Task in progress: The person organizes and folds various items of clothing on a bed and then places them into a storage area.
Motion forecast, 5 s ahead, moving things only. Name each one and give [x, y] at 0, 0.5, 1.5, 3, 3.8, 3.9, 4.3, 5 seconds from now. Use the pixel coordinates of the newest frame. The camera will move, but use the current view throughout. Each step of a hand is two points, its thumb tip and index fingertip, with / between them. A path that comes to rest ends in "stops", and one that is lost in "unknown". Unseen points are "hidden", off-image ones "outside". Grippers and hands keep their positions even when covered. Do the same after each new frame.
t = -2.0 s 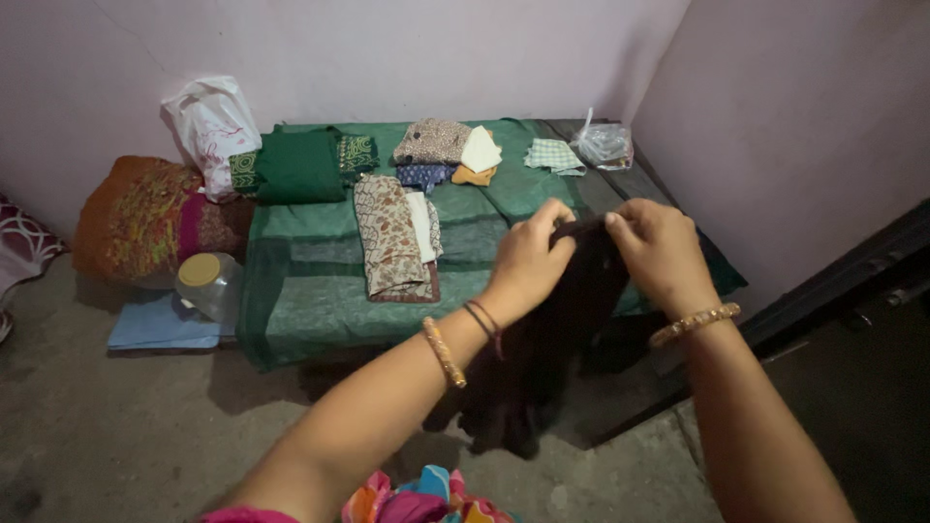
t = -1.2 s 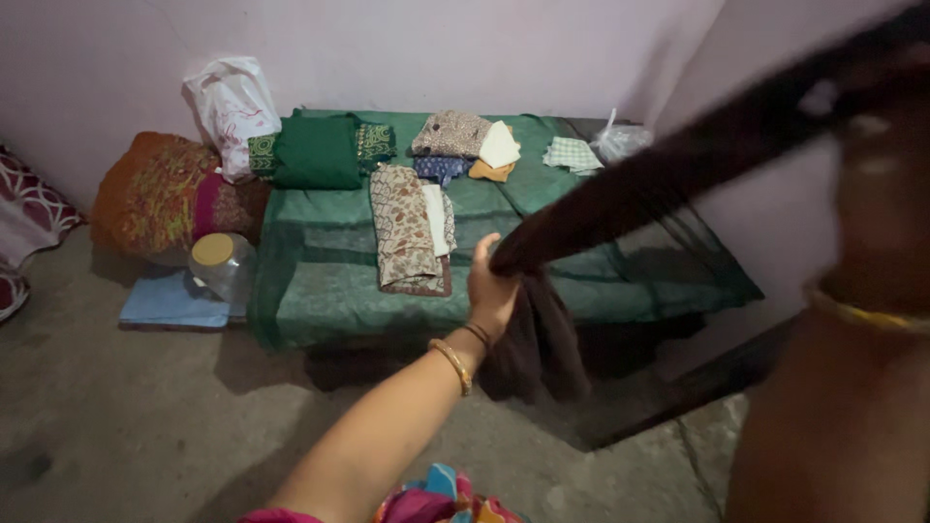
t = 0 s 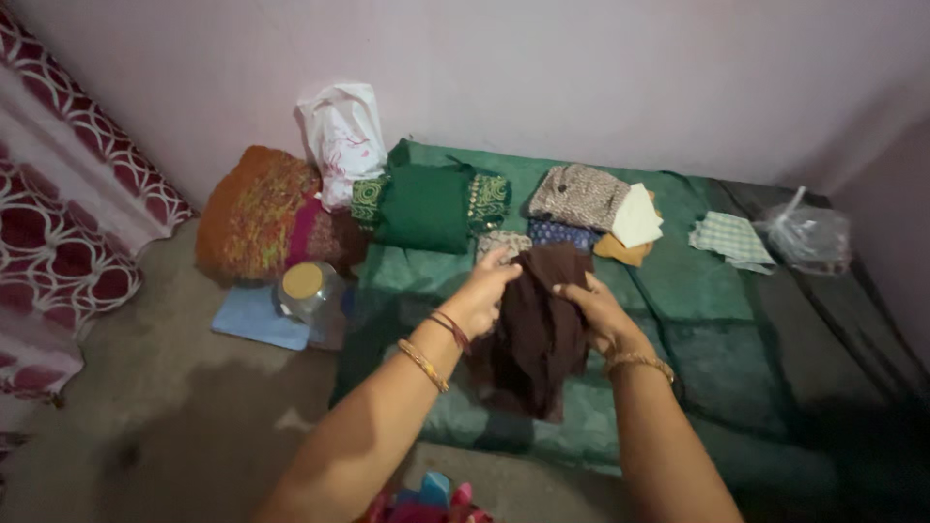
dark brown garment: [541, 323] [517, 269] [498, 248] hidden hidden hidden hidden hidden
left hand: [518, 271]/[511, 251] [516, 334]/[518, 315] [597, 411]/[600, 383] unknown
right hand: [558, 289]/[550, 271] [517, 335]/[526, 312] [628, 435]/[639, 426] unknown

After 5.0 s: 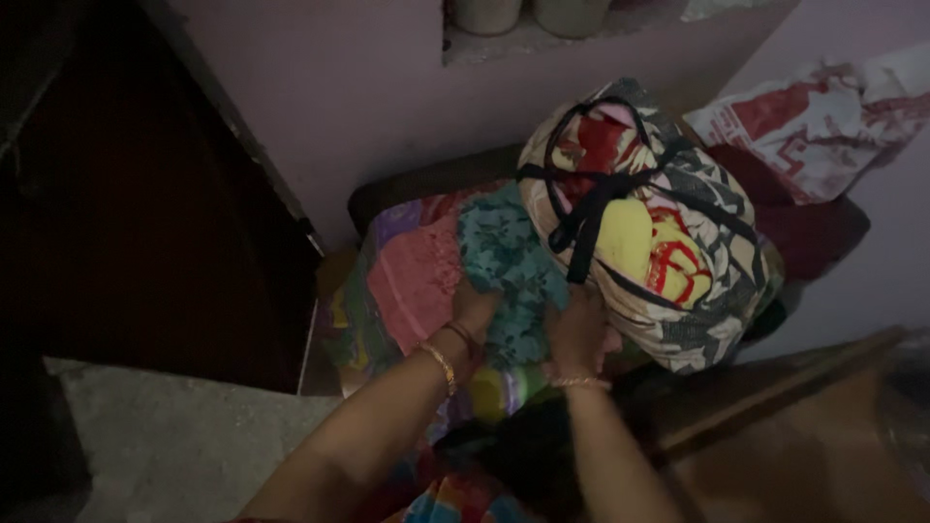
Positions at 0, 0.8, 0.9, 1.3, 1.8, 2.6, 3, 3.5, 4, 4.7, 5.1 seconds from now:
teal floral garment: [511, 269] [526, 259] [540, 271] [644, 170] [665, 163] outside stops
pink patterned garment: [416, 279] [416, 279] [416, 279] [416, 279] [416, 279] [486, 287] [480, 286] [503, 279] [597, 227] [451, 298] [328, 495]
left hand: [503, 288]/[486, 269] [567, 314]/[570, 292] [551, 289]/[552, 278] [626, 207]/[663, 220] [488, 234]/[492, 225] [434, 252]/[430, 244] [429, 293]/[420, 280] [481, 210]/[488, 219] [486, 290]/[499, 299] [466, 300]/[435, 239] [188, 393]/[186, 294]
right hand: [552, 306]/[567, 286] [557, 266]/[564, 255] [566, 272]/[566, 259] [649, 207]/[669, 175] [582, 225]/[626, 184] [502, 354]/[494, 298] [450, 351]/[481, 295] [501, 240]/[545, 230] [608, 260]/[669, 241] [567, 408]/[590, 353] [498, 489]/[501, 440]

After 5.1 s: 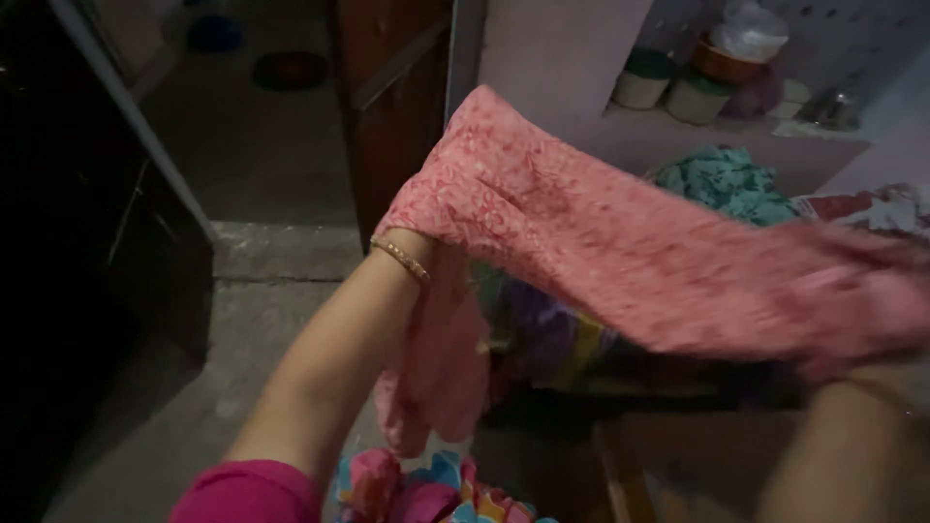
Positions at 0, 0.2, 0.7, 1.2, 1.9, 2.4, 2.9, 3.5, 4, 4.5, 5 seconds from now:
pink patterned garment: [581, 240] [459, 276] [193, 366] [283, 301] [295, 300] [343, 308] [402, 255] [368, 332] [383, 248] [388, 270] [368, 282]
left hand: [525, 166]/[516, 134] [482, 171]/[487, 138] [389, 249]/[417, 220] [325, 179]/[363, 164] [364, 174]/[353, 146] [365, 138]/[374, 124] [376, 133]/[390, 83] [473, 123]/[486, 103] [511, 88]/[513, 13] [478, 162]/[497, 107] [513, 133]/[495, 132]
right hand: [650, 308]/[635, 313] [601, 304]/[582, 318] [510, 191]/[496, 187] [555, 155]/[547, 145] [559, 197]/[557, 196] [591, 176]/[592, 170] [627, 152]/[632, 140] [534, 124]/[555, 137] [511, 102]/[514, 92] [545, 125]/[537, 109] [542, 157]/[560, 101]

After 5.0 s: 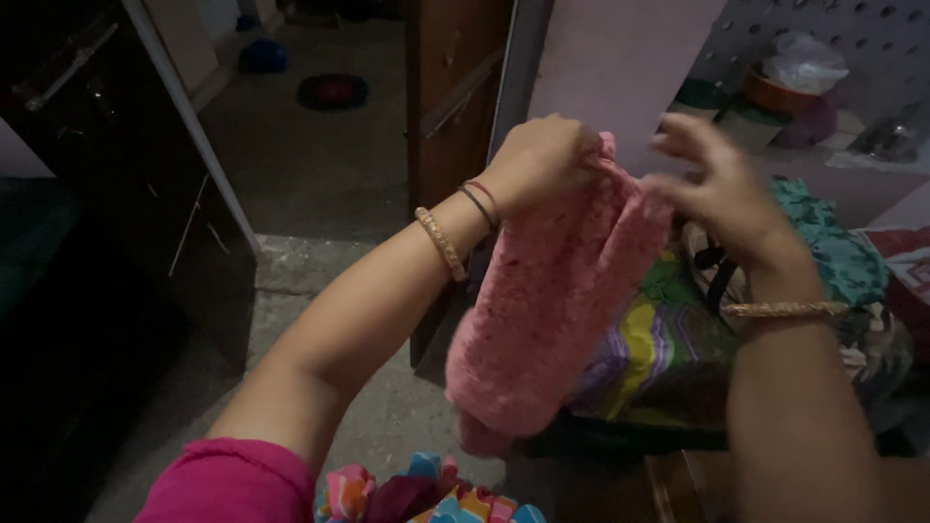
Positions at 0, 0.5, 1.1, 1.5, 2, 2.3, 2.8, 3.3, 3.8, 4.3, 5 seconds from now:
pink patterned garment: [552, 298] [539, 288] [567, 257] [608, 285] [565, 256] [554, 258] [520, 323] [529, 319] [602, 323] [515, 297] [527, 343]
left hand: [614, 165]/[592, 163] [579, 164]/[576, 150] [530, 313]/[539, 324] [543, 236]/[565, 248] [564, 193]/[586, 200] [570, 227]/[590, 233] [536, 257]/[556, 258] [538, 271]/[557, 266] [521, 269]/[534, 288] [542, 312]/[560, 293] [502, 311]/[539, 311]
right hand: [641, 187]/[656, 136] [605, 192]/[605, 179] [634, 145]/[604, 131] [743, 249]/[698, 242] [643, 340]/[637, 280] [604, 289]/[652, 184] [549, 294]/[532, 227] [573, 277]/[557, 253] [613, 263]/[621, 248] [487, 330]/[490, 291] [607, 355]/[602, 361]

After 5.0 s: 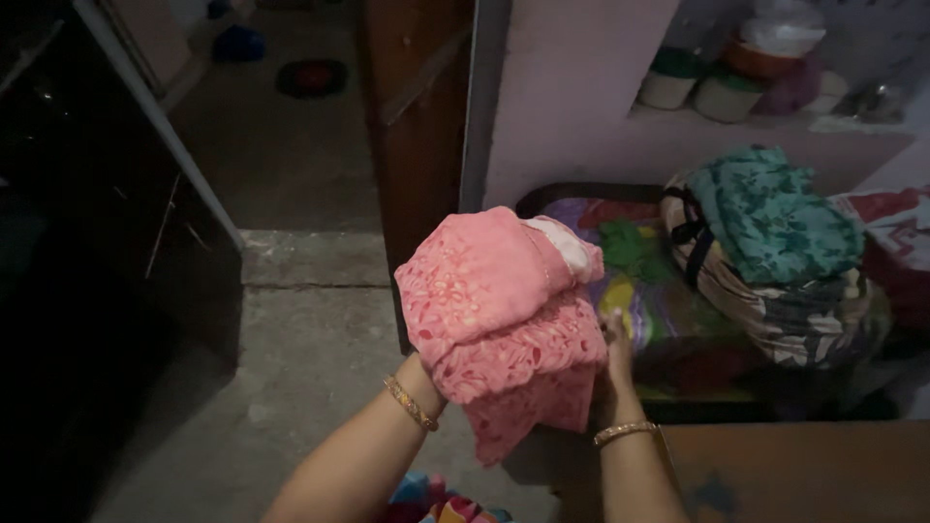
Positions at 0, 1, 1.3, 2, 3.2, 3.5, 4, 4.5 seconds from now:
pink patterned garment: [501, 317] [621, 393] [667, 386] [769, 299] [821, 229] [807, 218] stops
small bright green garment: [634, 250] [634, 250] [634, 250] [634, 250] [634, 250] [659, 257] [663, 248] [708, 235]
left hand: [470, 287]/[509, 285] [534, 283]/[586, 310] [628, 324]/[626, 318] [726, 265]/[747, 268] [719, 243]/[714, 227] [647, 281]/[639, 241] [633, 259]/[635, 255] [642, 227]/[637, 221]
right hand: [586, 325]/[581, 331] [613, 373]/[600, 364] [664, 355]/[650, 344] [822, 291]/[810, 272] [780, 212]/[820, 186] [760, 218]/[799, 187] [652, 291]/[677, 248] [734, 228]/[728, 222]

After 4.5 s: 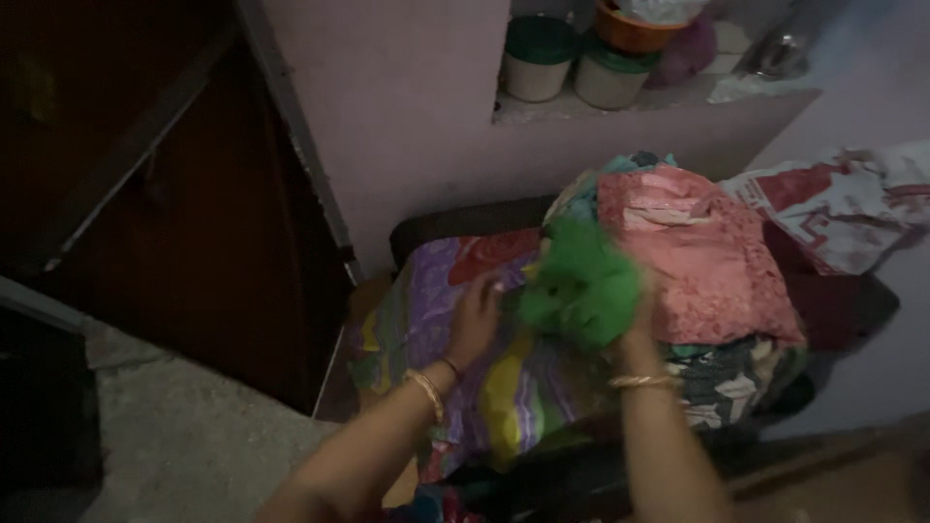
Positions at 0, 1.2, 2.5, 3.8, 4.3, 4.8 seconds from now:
small bright green garment: [580, 285] [727, 256] [727, 256] [727, 256] hidden hidden
purple multicolored printed cloth: [487, 363] [482, 357] [503, 387] [624, 334] [721, 251] [664, 271]
left hand: [499, 290]/[496, 279] [441, 289]/[438, 285] [489, 337]/[509, 338] [420, 82]/[463, 52] outside [683, 221]/[694, 181]
right hand: [612, 268]/[606, 258] [547, 313]/[556, 285] [464, 446]/[470, 452] outside outside [739, 292]/[764, 281]

